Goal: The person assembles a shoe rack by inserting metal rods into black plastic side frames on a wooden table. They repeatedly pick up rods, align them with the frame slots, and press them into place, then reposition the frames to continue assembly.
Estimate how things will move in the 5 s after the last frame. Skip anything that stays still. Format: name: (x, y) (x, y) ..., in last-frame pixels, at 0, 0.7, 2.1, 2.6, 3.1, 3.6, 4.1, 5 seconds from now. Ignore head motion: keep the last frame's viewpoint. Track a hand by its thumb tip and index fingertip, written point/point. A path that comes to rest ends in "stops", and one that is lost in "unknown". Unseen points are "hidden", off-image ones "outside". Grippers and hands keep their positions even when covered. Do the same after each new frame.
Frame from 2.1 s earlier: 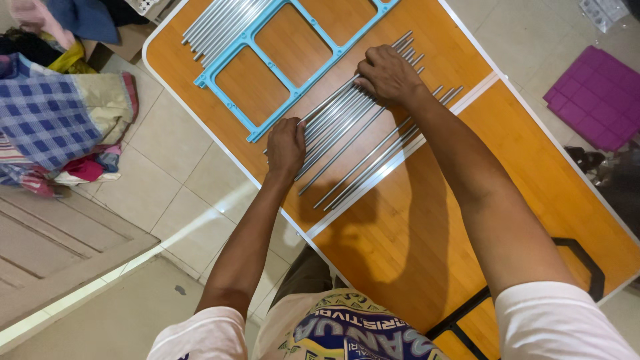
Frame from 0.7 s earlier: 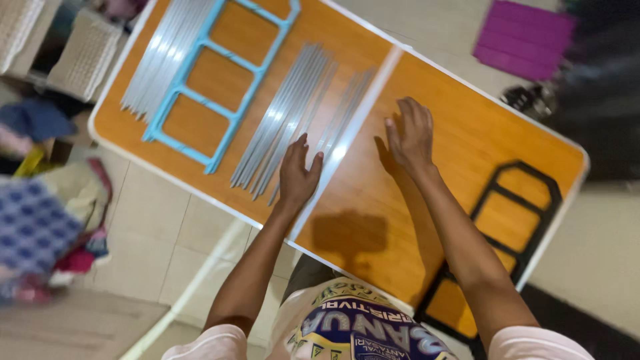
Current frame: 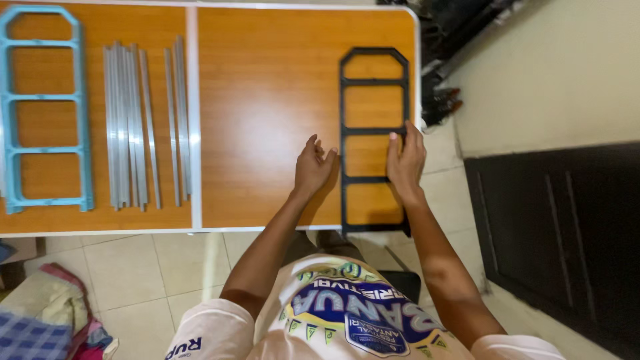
black plastic side frame: (374, 138) (377, 140) (280, 139) (265, 144) (256, 145) (247, 146) (244, 143) (239, 144)
black plastic side frame: (374, 140) (376, 142) (286, 141) (275, 144) (268, 145) (261, 145) stops
left hand: (335, 151)/(316, 135) (343, 164)/(336, 159) (263, 161)/(253, 147) (252, 162)/(241, 147) (244, 160)/(235, 151) (234, 158)/(224, 145) (232, 157)/(223, 143) (235, 158)/(218, 138)
right hand: (394, 135)/(407, 122) (401, 158)/(408, 156) (322, 145)/(324, 134) (310, 148)/(316, 138) (302, 152)/(308, 144) (293, 153)/(297, 144) (292, 154)/(297, 145) (289, 153)/(303, 143)

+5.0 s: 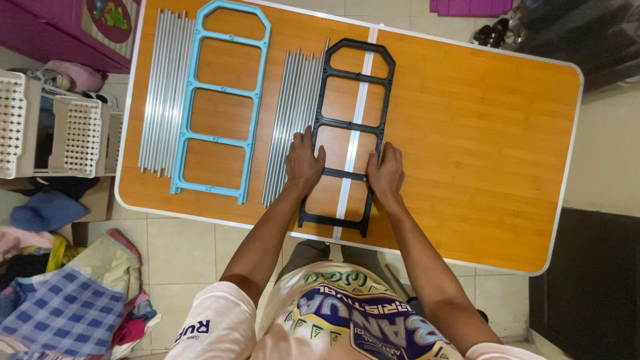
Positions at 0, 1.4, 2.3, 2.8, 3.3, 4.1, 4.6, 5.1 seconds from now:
black plastic side frame: (347, 136) (339, 145) (339, 145) (360, 147) (363, 146) (362, 141) (387, 141) (440, 151)
left hand: (321, 150)/(307, 129) (244, 161)/(232, 146) (247, 153)/(240, 138) (316, 159)/(306, 142) (328, 160)/(317, 147) (328, 150)/(319, 132) (348, 148)/(342, 130) (395, 157)/(389, 138)
right hand: (374, 152)/(387, 143) (339, 166)/(354, 154) (338, 171)/(356, 160) (378, 171)/(395, 164) (383, 168)/(391, 167) (385, 166)/(396, 155) (404, 169)/(415, 159) (448, 179)/(460, 170)

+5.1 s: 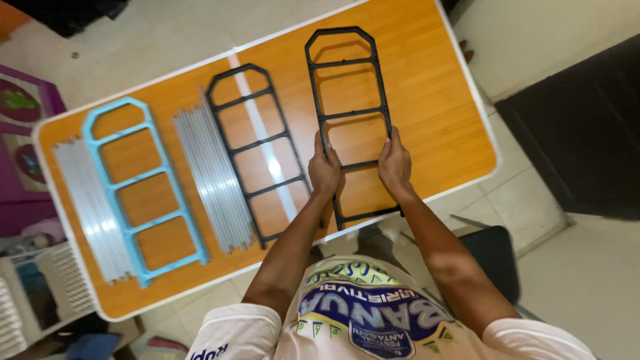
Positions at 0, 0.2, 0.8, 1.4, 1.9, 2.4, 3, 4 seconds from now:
black plastic side frame: (355, 123) (386, 111) (407, 104) (410, 104) (410, 104) (413, 112) stops
black plastic side frame: (260, 152) (260, 152) (260, 152) (260, 152) (260, 152) (260, 152) (260, 152) (257, 171)
left hand: (330, 145)/(317, 132) (356, 139)/(340, 123) (374, 138)/(358, 121) (375, 138)/(360, 124) (375, 136)/(361, 123) (361, 146)/(341, 132) (284, 178)/(263, 170) (247, 189)/(238, 184)
right hand: (386, 138)/(393, 125) (412, 128)/(418, 114) (426, 119)/(432, 103) (429, 120)/(434, 106) (429, 117)/(434, 104) (446, 112)/(464, 95) (371, 126)/(388, 108) (300, 166)/(306, 158)

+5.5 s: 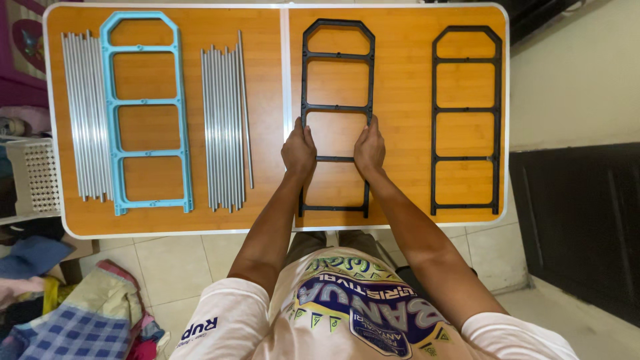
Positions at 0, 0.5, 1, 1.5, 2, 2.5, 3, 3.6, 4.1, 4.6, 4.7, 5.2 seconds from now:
black plastic side frame: (337, 117) (322, 120) (318, 121) (302, 127) stops
silver metal rod: (246, 110) (246, 110) (246, 110) (246, 110) (246, 110) (246, 110) (246, 110) (246, 110) (165, 127) (169, 130) (168, 131) (187, 130)
left hand: (307, 127)/(299, 118) (294, 132)/(285, 122) (292, 134)/(282, 124) (299, 136)/(285, 120) (308, 144)/(287, 126) (286, 147)/(258, 137) (246, 170)/(216, 166) (234, 168)/(204, 167) (225, 168)/(215, 168) (216, 168)/(217, 169) (214, 169)/(216, 171) (220, 159)/(216, 182)
right hand: (365, 127)/(372, 114) (351, 128)/(359, 117) (347, 131)/(356, 118) (372, 126)/(386, 114) (400, 129)/(419, 122) (372, 114)/(391, 100) (292, 103)/(297, 78) (226, 105)/(209, 101) (218, 104)/(207, 106) (221, 107)/(213, 106) (220, 111)/(216, 103) (250, 117)/(260, 101)

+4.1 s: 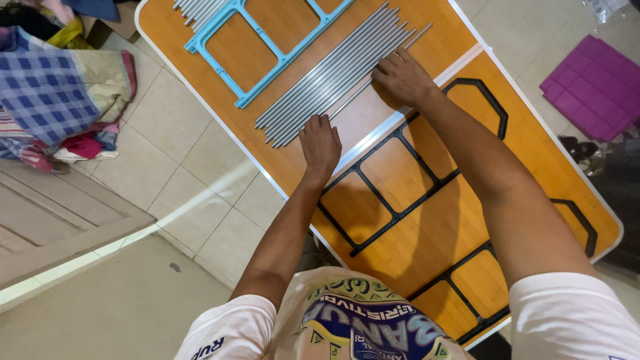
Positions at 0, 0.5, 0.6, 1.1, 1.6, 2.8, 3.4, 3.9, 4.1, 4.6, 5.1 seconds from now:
black plastic side frame: (412, 165) (412, 165) (412, 165) (412, 165) (412, 165) (412, 165) (398, 145) (392, 142) (386, 140) (379, 124) (369, 128)
silver metal rod: (366, 84) (365, 91) (365, 93) (379, 117) (424, 166) (441, 208) (447, 217) (452, 219) (456, 217) (465, 208) (481, 199)
left hand: (335, 129)/(328, 119) (330, 122)/(329, 123) (330, 122)/(328, 125) (353, 133)/(328, 141) (422, 172)/(390, 160) (448, 203)/(429, 179) (417, 112)/(409, 102) (411, 103)/(413, 89) (408, 99)/(419, 78) (420, 80)/(431, 55) (410, 83)/(423, 60)
right hand: (385, 79)/(376, 71) (385, 84)/(380, 76) (382, 86)/(385, 77) (403, 125)/(422, 121) (454, 192)/(467, 202) (463, 232)/(468, 242) (470, 241)/(476, 256) (475, 241)/(479, 254) (481, 239)/(481, 252) (488, 229)/(490, 240) (508, 217)/(507, 220)

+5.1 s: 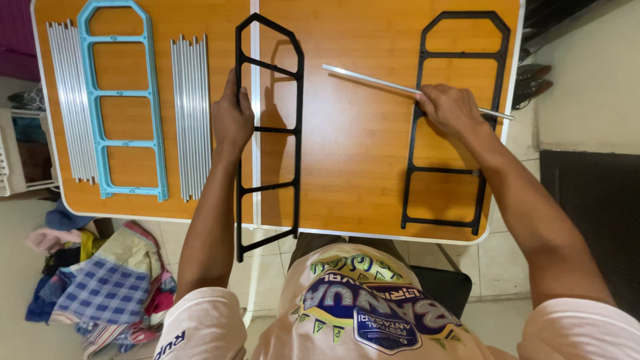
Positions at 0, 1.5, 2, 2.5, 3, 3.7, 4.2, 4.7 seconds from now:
black plastic side frame: (270, 136) (272, 136) (276, 137) (279, 139) stops
silver metal rod: (417, 92) (398, 73) (400, 72) (396, 70) (395, 69) (396, 63) stops
left hand: (242, 88)/(233, 65) (247, 81)/(238, 64) (262, 76)/(264, 61) (288, 58)/(291, 55) (274, 39)/(277, 65) (277, 43)/(281, 66) (281, 42)/(288, 31) (273, 47)/(281, 36)
right hand: (418, 94)/(424, 95) (381, 75)/(386, 74) (386, 74)/(389, 72) (382, 72)/(386, 72) (383, 69)/(386, 69) (383, 65)/(387, 63) stops

